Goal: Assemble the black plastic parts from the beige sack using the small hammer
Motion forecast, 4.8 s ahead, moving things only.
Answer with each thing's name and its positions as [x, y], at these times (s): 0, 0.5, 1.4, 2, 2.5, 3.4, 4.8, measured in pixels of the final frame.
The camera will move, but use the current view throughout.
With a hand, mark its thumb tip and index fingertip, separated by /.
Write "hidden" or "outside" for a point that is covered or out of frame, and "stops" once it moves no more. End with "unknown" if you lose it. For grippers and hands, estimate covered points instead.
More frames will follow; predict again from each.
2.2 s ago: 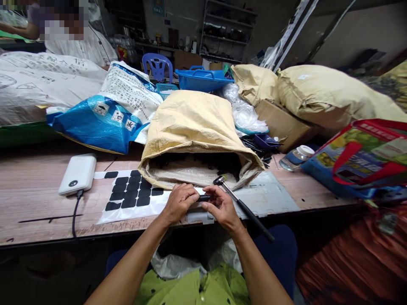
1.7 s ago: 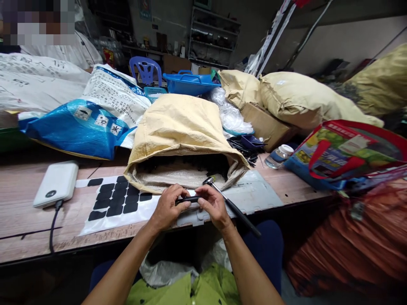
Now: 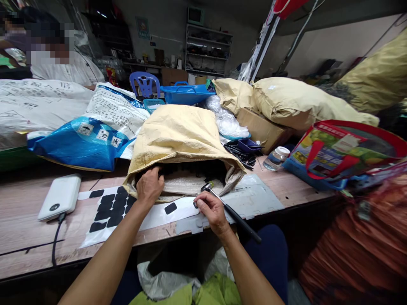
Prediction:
small hammer with black handle: [229, 208] [223, 203] [205, 207] [207, 205] [217, 197] [227, 211] [227, 211]
left hand: [162, 174]/[161, 169] [185, 203]/[190, 195] [186, 205]/[187, 188] [186, 204]/[188, 190] [184, 197]/[187, 190] [187, 200]/[190, 194] [186, 199]/[185, 208]
right hand: [198, 200]/[195, 203] [220, 197]/[219, 195] [208, 215]/[200, 200] [209, 209]/[202, 197] [208, 200]/[203, 188] [189, 199]/[188, 194] [192, 204]/[189, 198]

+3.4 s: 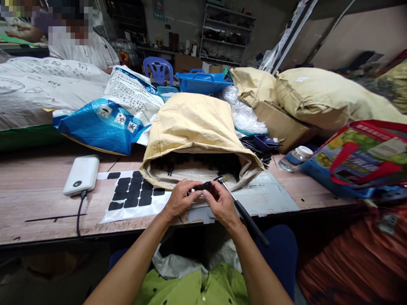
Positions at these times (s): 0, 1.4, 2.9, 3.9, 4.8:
small hammer with black handle: [239, 205] [239, 205] [239, 205] [239, 205] [224, 198]
black plastic part: hidden hidden hidden [186, 174] [199, 195]
left hand: [201, 191]/[204, 186] [200, 190]/[198, 199] [194, 257]/[196, 256] [188, 178]/[183, 179] [201, 198]/[200, 193]
right hand: [204, 191]/[203, 186] [206, 196]/[203, 189] [218, 190]/[209, 191] [221, 190]/[213, 189] [228, 199]/[221, 189]

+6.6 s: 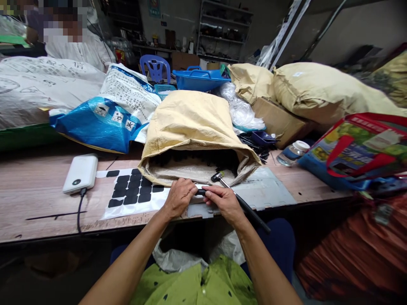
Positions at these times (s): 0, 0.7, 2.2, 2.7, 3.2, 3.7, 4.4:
small hammer with black handle: [239, 199] [239, 199] [231, 192] [231, 191] [232, 189] [220, 192] [222, 185]
black plastic part: hidden hidden hidden [184, 164] [198, 187] stops
left hand: [198, 188]/[196, 196] [199, 189]/[194, 199] [173, 159]/[169, 161] [184, 171]/[180, 170] [200, 190]/[199, 186] stops
right hand: [205, 192]/[201, 188] [200, 197]/[203, 196] [225, 189]/[226, 185] [226, 189]/[226, 185] [230, 188]/[227, 183] [222, 195]/[215, 182] [225, 188]/[219, 178]

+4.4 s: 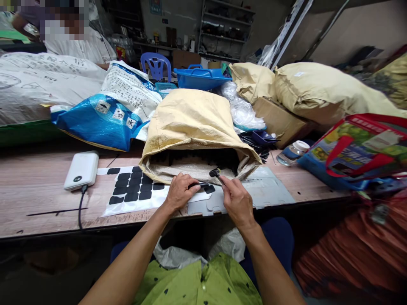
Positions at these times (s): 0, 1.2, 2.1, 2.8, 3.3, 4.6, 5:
small hammer with black handle: [223, 183] [235, 197] [235, 197] [235, 197] [235, 197] [220, 197] [214, 199]
black plastic part: [198, 185] [199, 184] [201, 190] [204, 207] hidden hidden hidden
left hand: [199, 187]/[200, 186] [197, 183]/[196, 190] [198, 183]/[192, 196] [195, 180]/[195, 185] [178, 159]/[171, 160] [202, 190]/[202, 187] [202, 191]/[201, 188]
right hand: [225, 187]/[220, 177] [202, 187]/[202, 193] [200, 192]/[202, 195] [207, 210]/[208, 210] [219, 213]/[216, 204] [226, 205]/[219, 191] [220, 205]/[213, 192]

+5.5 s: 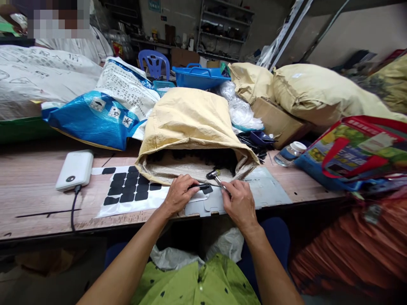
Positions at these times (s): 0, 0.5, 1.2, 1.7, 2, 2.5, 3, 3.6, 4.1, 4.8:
small hammer with black handle: [225, 188] [232, 196] stops
left hand: [198, 187]/[199, 187] [200, 191]/[201, 187] [194, 191]/[199, 189] [196, 192]/[199, 191] [196, 192]/[199, 190] [199, 194]/[200, 188] [199, 193]/[199, 188] [200, 192]/[201, 187] [198, 187]/[200, 187] [194, 184]/[193, 198]
right hand: [223, 190]/[219, 183] [205, 192]/[201, 184] [199, 191]/[201, 191] [200, 192]/[201, 194] [200, 193]/[201, 191] [202, 192]/[203, 187] [201, 192]/[201, 187] [202, 190]/[201, 187] [201, 190]/[200, 185] [197, 195]/[196, 187]

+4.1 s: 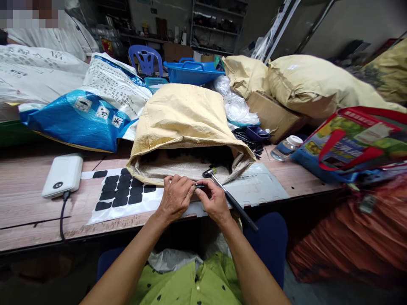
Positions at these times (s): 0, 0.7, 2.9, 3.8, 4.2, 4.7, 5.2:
small hammer with black handle: [228, 196] [228, 196] [223, 188] [228, 188] [218, 189] [212, 188] [224, 182]
left hand: [194, 186]/[196, 186] [189, 183]/[189, 197] [172, 158]/[165, 158] [197, 187]/[195, 183] [196, 187]/[194, 184] [196, 188]/[194, 184] [194, 182]/[194, 184]
right hand: [197, 190]/[195, 184] [192, 195]/[192, 186] [217, 187]/[219, 183] [224, 186]/[223, 185] [221, 193]/[215, 180] [216, 194]/[208, 181] [226, 184]/[218, 173]

